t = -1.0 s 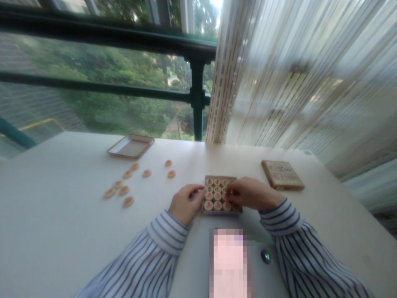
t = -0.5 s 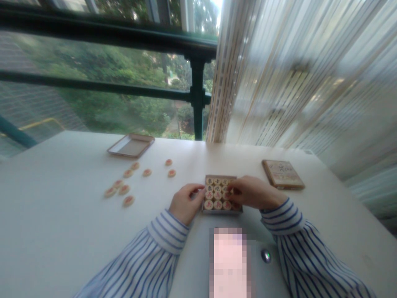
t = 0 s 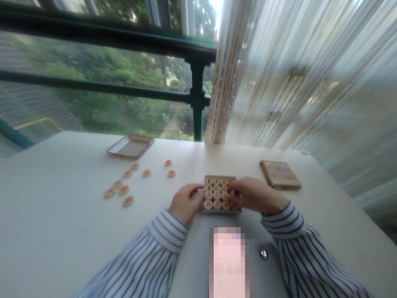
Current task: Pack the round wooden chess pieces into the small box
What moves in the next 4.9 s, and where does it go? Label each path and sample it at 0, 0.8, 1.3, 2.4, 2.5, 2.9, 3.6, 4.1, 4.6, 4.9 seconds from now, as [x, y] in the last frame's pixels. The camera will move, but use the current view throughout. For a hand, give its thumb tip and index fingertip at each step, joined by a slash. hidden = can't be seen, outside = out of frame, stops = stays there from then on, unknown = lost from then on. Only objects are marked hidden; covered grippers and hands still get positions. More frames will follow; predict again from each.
right hand: [229, 197]/[229, 196] [232, 206]/[231, 201] [230, 207]/[231, 204] [230, 206]/[230, 205] [230, 207]/[230, 205] [230, 206]/[231, 204] [237, 207]/[236, 200] [237, 207]/[237, 203] [240, 202]/[239, 196] [243, 196]/[238, 189]

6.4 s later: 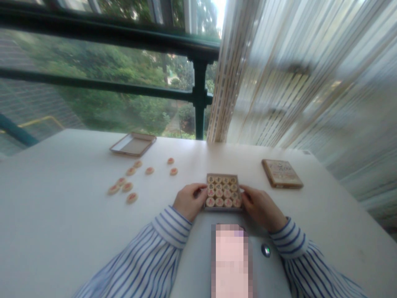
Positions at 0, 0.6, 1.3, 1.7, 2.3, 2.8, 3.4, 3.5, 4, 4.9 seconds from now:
left hand: [207, 191]/[207, 188] [207, 191]/[207, 187] [196, 192]/[197, 186] [170, 192]/[173, 185] [117, 195]/[120, 187] [114, 191]/[113, 184] [118, 193]/[119, 186] [117, 193]/[119, 186] [115, 193]/[114, 184] [119, 193]/[112, 183]
right hand: [244, 195]/[236, 188] [245, 193]/[240, 186] [239, 185]/[234, 182] [219, 181]/[215, 180] [176, 186]/[173, 185] [147, 190]/[147, 189] [136, 191]/[136, 189] [136, 191]/[137, 190] [144, 191]/[144, 189] [150, 188]/[148, 188]

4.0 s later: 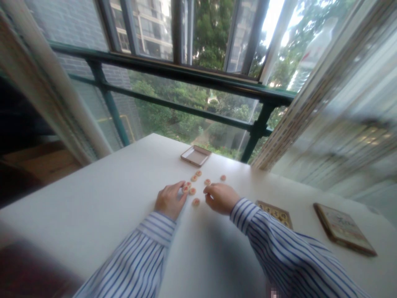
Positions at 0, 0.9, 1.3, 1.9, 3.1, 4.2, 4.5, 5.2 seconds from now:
round wooden chess piece: [185, 189] [189, 188] [197, 191] [218, 195] [251, 204] [274, 207] [273, 209] [278, 212]
left hand: [187, 191]/[186, 183] [192, 193]/[189, 183] [201, 195]/[198, 186] [219, 199]/[218, 189] [252, 208]/[250, 197] [274, 213]/[274, 201] [272, 214]/[272, 202] [276, 221]/[276, 209]
right hand: [209, 197]/[206, 195] [220, 197]/[215, 196] [233, 199]/[226, 196] [251, 203]/[243, 199] [275, 215]/[267, 210] [292, 215]/[285, 211] [291, 215]/[285, 210] [285, 219]/[277, 213]

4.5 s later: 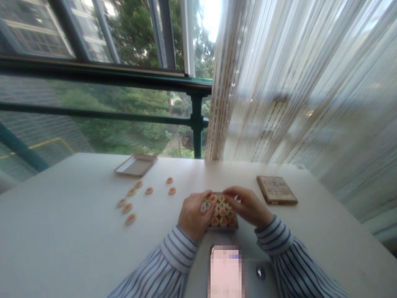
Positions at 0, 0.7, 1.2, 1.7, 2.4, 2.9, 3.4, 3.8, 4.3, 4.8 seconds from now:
round wooden chess piece: [213, 199] [215, 202] [218, 202] [216, 202] [218, 203] [230, 206] [233, 210] stops
left hand: [212, 205]/[211, 193] [216, 210]/[214, 199] [214, 210]/[214, 201] [213, 206]/[214, 202] [214, 207]/[214, 204] [202, 199]/[202, 199] stops
right hand: [226, 200]/[222, 197] [220, 206]/[215, 203] [222, 205]/[218, 202] [221, 207]/[215, 203] [220, 211]/[217, 205] [231, 209]/[228, 205] [236, 213]/[233, 210] [235, 213]/[233, 212] stops

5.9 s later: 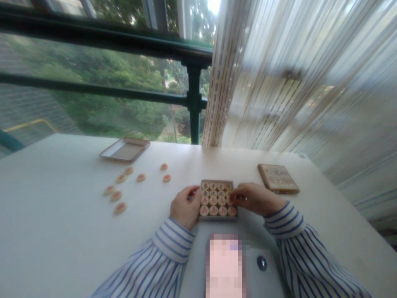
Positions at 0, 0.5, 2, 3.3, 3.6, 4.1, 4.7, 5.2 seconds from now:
left hand: [200, 191]/[200, 189] [200, 192]/[200, 189] [200, 191]/[200, 188] [174, 198]/[177, 194] [152, 200]/[155, 195] [115, 202]/[119, 197] [101, 199]/[105, 191] [111, 198]/[113, 188]
right hand: [233, 203]/[231, 202] [233, 203]/[231, 203] [236, 189]/[236, 192] [211, 188]/[213, 192] [179, 197]/[180, 200] [153, 197]/[156, 202] [133, 194]/[138, 199] [130, 195]/[129, 196]

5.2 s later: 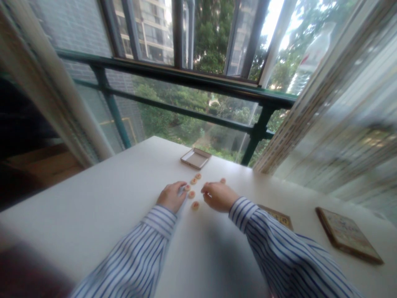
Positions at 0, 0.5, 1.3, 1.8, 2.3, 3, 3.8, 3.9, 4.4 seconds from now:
round wooden chess piece: [187, 188] [187, 187] [189, 183] [199, 184] [215, 191] [236, 198] [257, 206] [259, 207] [266, 209]
left hand: [187, 192]/[188, 185] [189, 190]/[188, 184] [190, 185]/[189, 179] [200, 187]/[199, 181] [216, 194]/[215, 187] [238, 201]/[237, 194] [258, 211]/[257, 203] [259, 211]/[260, 203] [266, 214]/[268, 206]
right hand: [207, 195]/[203, 195] [206, 197]/[202, 196] [209, 197]/[205, 195] [219, 196]/[214, 193] [237, 198]/[229, 194] [261, 202]/[253, 196] [284, 211]/[275, 204] [285, 212]/[276, 205] [290, 215]/[281, 208]

